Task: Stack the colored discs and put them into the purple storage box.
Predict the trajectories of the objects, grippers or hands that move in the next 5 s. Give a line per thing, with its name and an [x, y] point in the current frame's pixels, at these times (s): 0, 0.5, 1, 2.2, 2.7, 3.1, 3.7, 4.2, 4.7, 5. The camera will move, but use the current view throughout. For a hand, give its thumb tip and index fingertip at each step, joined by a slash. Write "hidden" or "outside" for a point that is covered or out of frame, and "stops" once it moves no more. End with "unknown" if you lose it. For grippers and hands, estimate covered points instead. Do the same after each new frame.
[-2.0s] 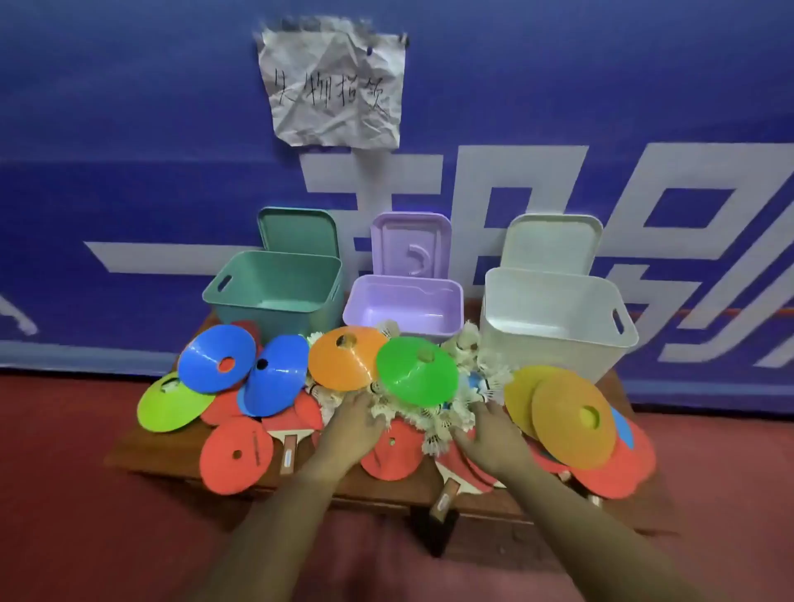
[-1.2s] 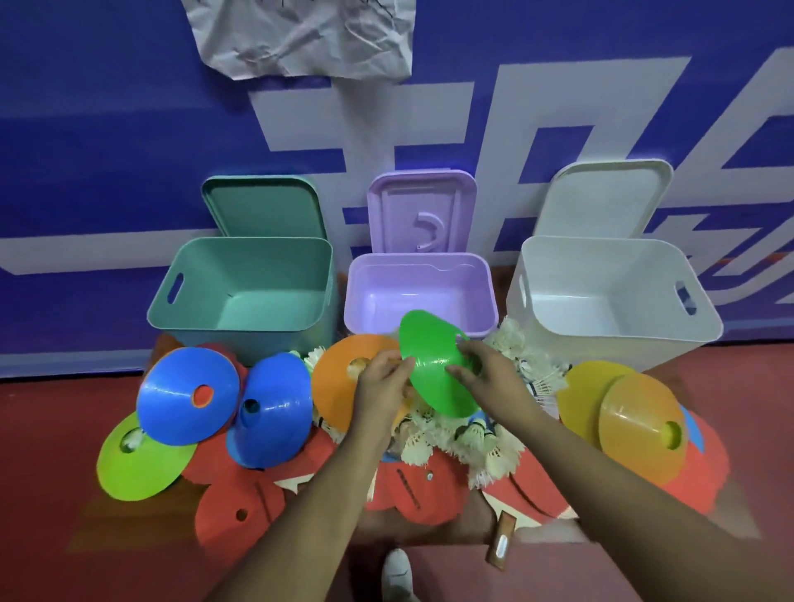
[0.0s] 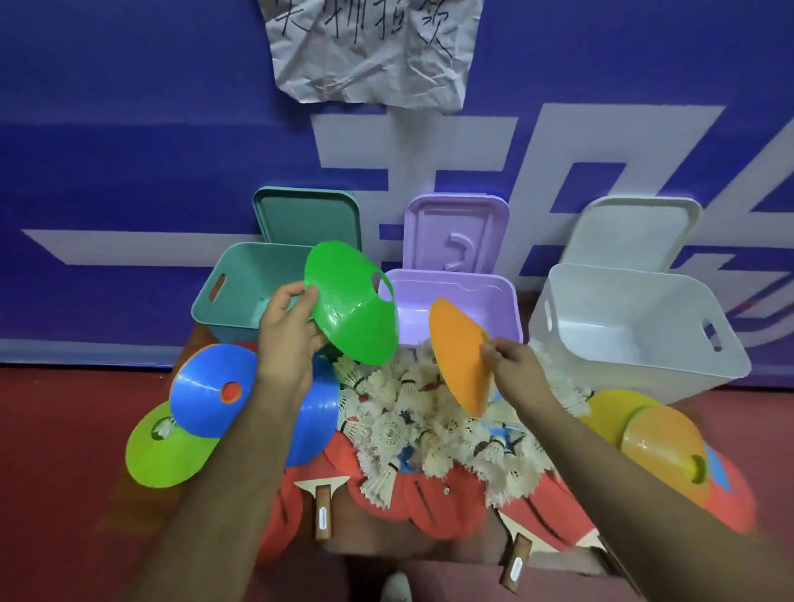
green disc cone: [352, 302] [535, 406] [634, 390] [625, 391] [580, 389] [598, 381] [512, 355] [508, 315] [506, 293] [505, 283]
orange disc cone: [459, 355] [523, 397] [600, 423] [570, 384] [535, 380] [548, 370] [511, 426] hidden hidden hidden
translucent amber disc cone: [666, 454] [666, 454] [659, 455] [590, 426] [559, 428] [565, 417] hidden hidden hidden hidden
yellow disc cone: [610, 416] [610, 416] [610, 416] [610, 416] [625, 433] [616, 406] [520, 381] [477, 328] [478, 324] [483, 322]
left hand: [319, 292]/[320, 292] [527, 374]/[527, 372] [619, 406]/[619, 400] [626, 423]/[624, 409] [579, 415]/[577, 403] [602, 406]/[596, 396] [521, 383]/[520, 367] [443, 329]/[448, 322] [474, 306]/[455, 299] [493, 315]/[460, 301]
right hand: [485, 346]/[491, 370] [566, 394]/[578, 420] [695, 475]/[707, 473] [651, 437]/[650, 439] [662, 455]/[649, 448] [682, 435]/[683, 433] [612, 393]/[611, 367] [535, 325]/[533, 317] [487, 305]/[495, 301] [504, 308]/[509, 304]

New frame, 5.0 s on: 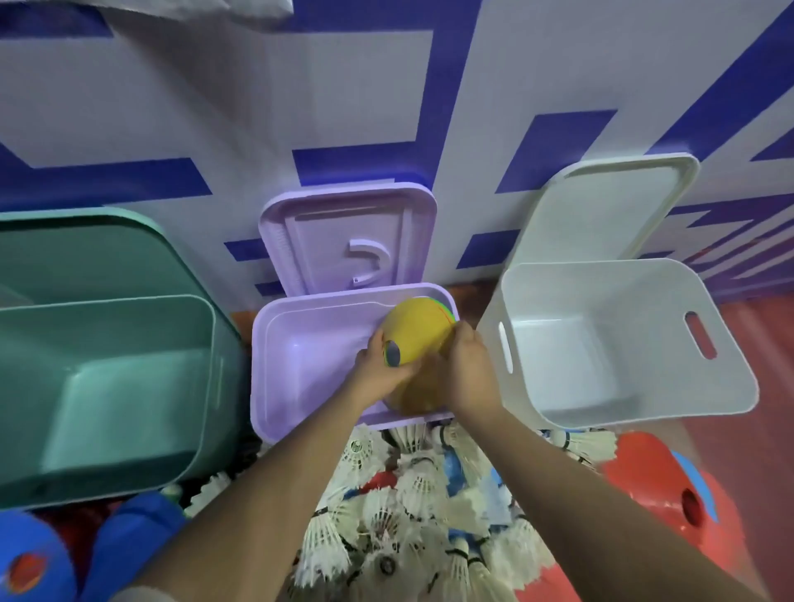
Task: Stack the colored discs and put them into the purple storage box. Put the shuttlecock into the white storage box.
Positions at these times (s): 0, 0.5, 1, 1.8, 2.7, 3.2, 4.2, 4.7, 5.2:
green disc cone: [440, 303] [468, 348] stops
yellow disc cone: [417, 341] [426, 359] [418, 349] stops
stack of white shuttlecocks: hidden hidden [421, 466] [406, 451] [360, 434] [362, 430] [349, 419] [356, 404] [341, 417]
left hand: [429, 360]/[381, 326] [413, 375]/[393, 361] [463, 565]/[458, 533] [470, 545]/[443, 486] [375, 526]/[354, 475] [347, 525]/[327, 478] [321, 508]/[311, 480] [331, 510]/[323, 474] [310, 522]/[300, 483]
right hand: [443, 348]/[449, 340] [532, 408]/[529, 386] [537, 545]/[535, 505] [480, 535]/[486, 538] [427, 466]/[446, 480] [386, 459]/[410, 480] [439, 434]/[442, 449] [397, 440]/[395, 458] [429, 512]/[434, 533]

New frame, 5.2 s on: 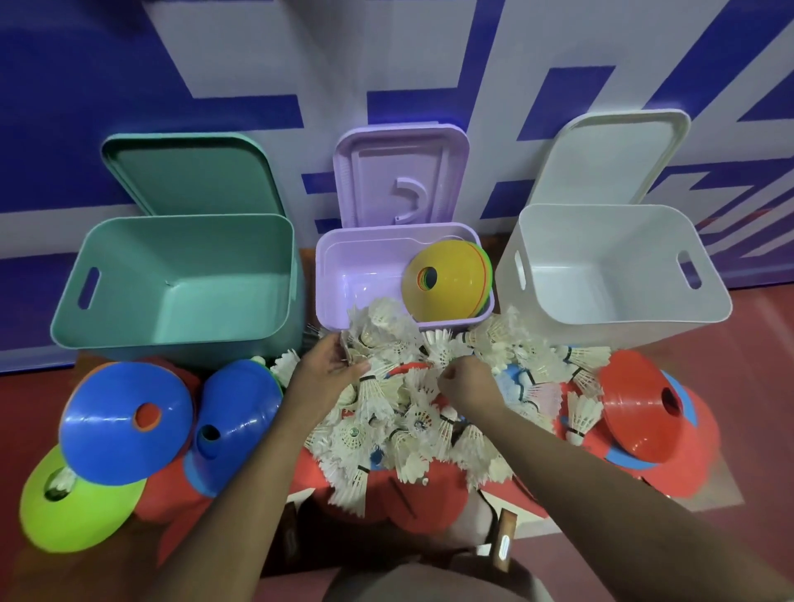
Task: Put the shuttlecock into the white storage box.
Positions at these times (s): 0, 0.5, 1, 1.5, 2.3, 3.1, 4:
stack of white shuttlecocks: [380, 334] [411, 307] [526, 270] [558, 279] [561, 301] stops
stack of white shuttlecocks: hidden hidden hidden hidden hidden [508, 389] [534, 376]
white shuttlecock: [432, 382] [520, 267] [640, 265] hidden hidden hidden hidden
white shuttlecock: [582, 416] [582, 416] [582, 416] [582, 416] [582, 416] [582, 409] [559, 384]
left hand: [369, 366]/[363, 336] [430, 351]/[423, 332] [567, 306]/[553, 285] [594, 290]/[588, 266] [547, 355]/[548, 351] [521, 407]/[502, 382] [513, 378]/[510, 358]
right hand: [454, 384]/[458, 393] [555, 273]/[551, 277] [682, 283]/[668, 288] [665, 280]/[681, 286] [631, 351]/[622, 339] [603, 403]/[595, 406] [569, 406]/[574, 383]

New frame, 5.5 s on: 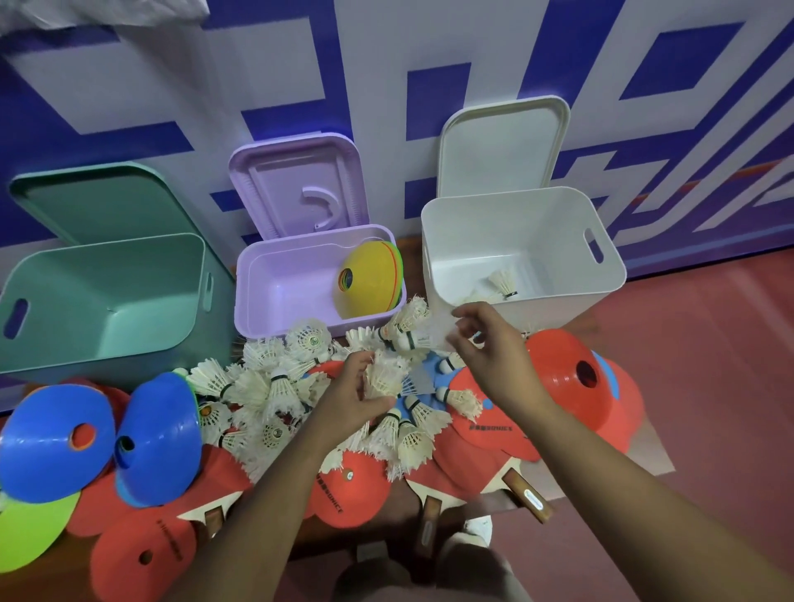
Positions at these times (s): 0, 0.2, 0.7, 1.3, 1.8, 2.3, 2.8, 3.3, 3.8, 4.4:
stack of white shuttlecocks: [386, 375] [389, 372] [347, 357] [392, 318] [499, 275] [476, 292] stops
stack of white shuttlecocks: hidden hidden hidden hidden hidden hidden [416, 441] [421, 446] [425, 389] [346, 374]
white shuttlecock: hidden hidden hidden [460, 404] [460, 404] [460, 404] [459, 402] [466, 386] [441, 387] hidden
left hand: [397, 401]/[381, 356] [392, 399]/[384, 356] [354, 397]/[331, 354] [391, 354]/[382, 312] [499, 282]/[487, 252] [485, 275]/[479, 263] [421, 433]/[414, 420] [415, 465]/[431, 416] [427, 418]/[410, 375] [357, 404]/[339, 371]
right hand: [453, 333]/[453, 315] [419, 357]/[404, 342] [417, 383]/[429, 388] [442, 282]/[440, 283] [545, 250]/[544, 258] [538, 269]/[529, 265] [476, 396]/[484, 401] [476, 392]/[479, 402] [451, 403]/[454, 404] [447, 419]/[470, 442]

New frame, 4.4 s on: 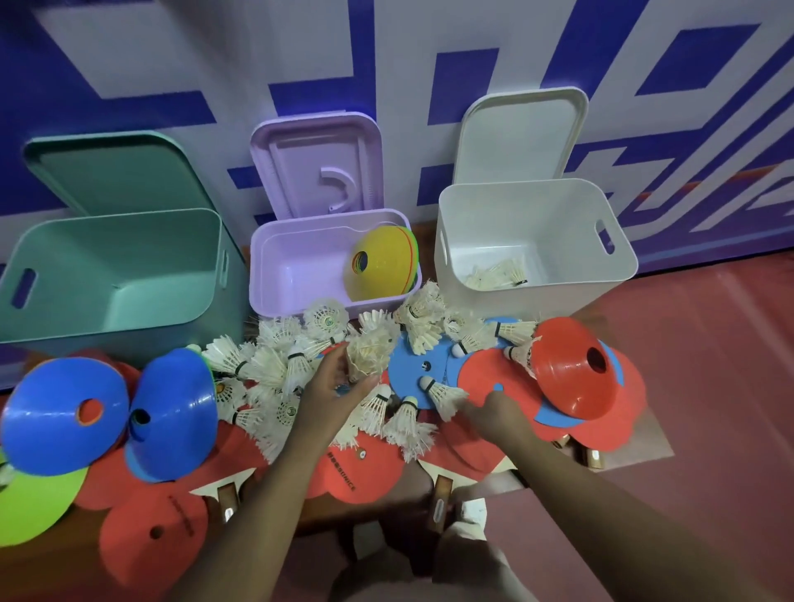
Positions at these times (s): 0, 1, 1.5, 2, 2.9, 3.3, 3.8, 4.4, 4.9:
stack of white shuttlecocks: [370, 351] [373, 353] [357, 368] [426, 317] [505, 266] [504, 275] [496, 276] stops
stack of white shuttlecocks: hidden hidden hidden hidden hidden hidden hidden [341, 429] [360, 407]
white shuttlecock: [444, 397] [379, 334] hidden hidden hidden hidden hidden hidden hidden
white shuttlecock: hidden hidden hidden [423, 433] [423, 433] [423, 433] [423, 433] [416, 428] [442, 388]
left hand: [380, 380]/[364, 347] [372, 400]/[362, 362] [356, 408]/[341, 368] [416, 350]/[407, 310] [507, 270]/[499, 241] [503, 267]/[496, 254] [383, 367]/[385, 361] [317, 442]/[355, 397] [359, 430]/[353, 383]
right hand: [462, 400]/[485, 422] [419, 348]/[419, 352] [424, 403]/[427, 404] [472, 297]/[456, 294] [538, 265]/[539, 249] [536, 260]/[534, 243] [472, 400]/[476, 376] [414, 430]/[424, 453] [453, 402]/[455, 411]

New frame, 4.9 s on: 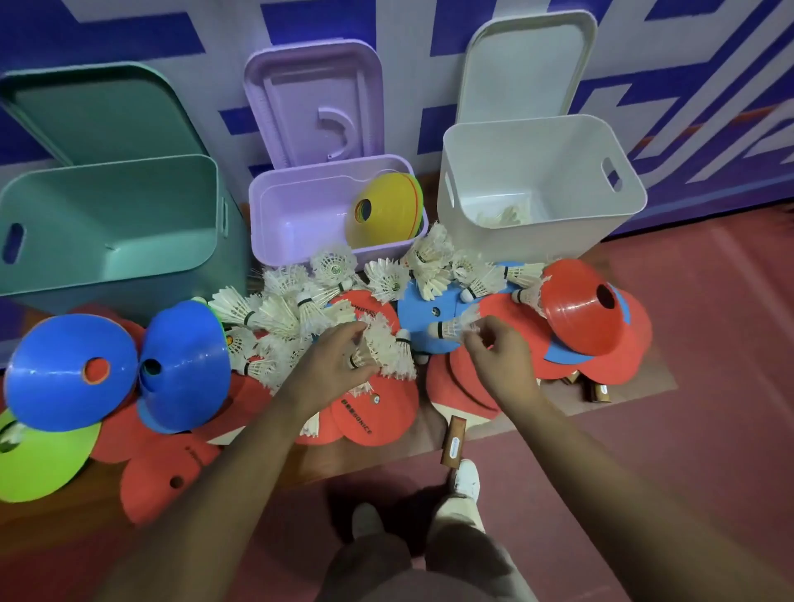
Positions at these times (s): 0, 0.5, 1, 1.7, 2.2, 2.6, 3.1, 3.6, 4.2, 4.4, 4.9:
stack of white shuttlecocks: [376, 345] [353, 340] [300, 353] [322, 348] [288, 354] [335, 309] [493, 190] [530, 214] [492, 228] stops
white shuttlecock: [455, 326] [365, 330] hidden hidden hidden hidden hidden hidden hidden hidden hidden
left hand: [377, 366]/[367, 323] [352, 370]/[342, 324] [302, 389]/[278, 349] [314, 393]/[307, 347] [276, 402]/[260, 358] [328, 360]/[312, 318] [498, 207]/[486, 164] [533, 219]/[525, 196] [482, 195]/[483, 183] [443, 254]/[446, 246] [439, 273]/[421, 241]
right hand: [470, 334]/[472, 343] [363, 333]/[366, 323] [421, 359]/[422, 359] [325, 331]/[326, 319] [375, 338]/[377, 341] [382, 275]/[388, 278] [554, 174]/[564, 173] [584, 196]/[590, 205] [568, 178]/[560, 173] [529, 228]/[524, 223] [489, 274]/[489, 266]

